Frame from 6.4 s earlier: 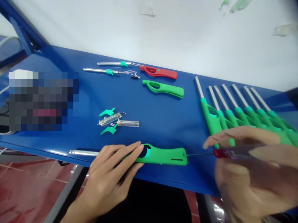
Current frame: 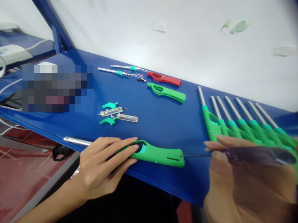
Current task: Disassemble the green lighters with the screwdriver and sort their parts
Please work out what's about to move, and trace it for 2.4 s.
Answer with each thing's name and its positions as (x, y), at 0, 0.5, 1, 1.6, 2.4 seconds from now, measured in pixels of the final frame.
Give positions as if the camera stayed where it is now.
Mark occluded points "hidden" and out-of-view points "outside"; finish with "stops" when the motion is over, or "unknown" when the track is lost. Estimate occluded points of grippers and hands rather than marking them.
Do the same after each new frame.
red-handled screwdriver: hidden (233, 150) (231, 149) (228, 154) (238, 160)

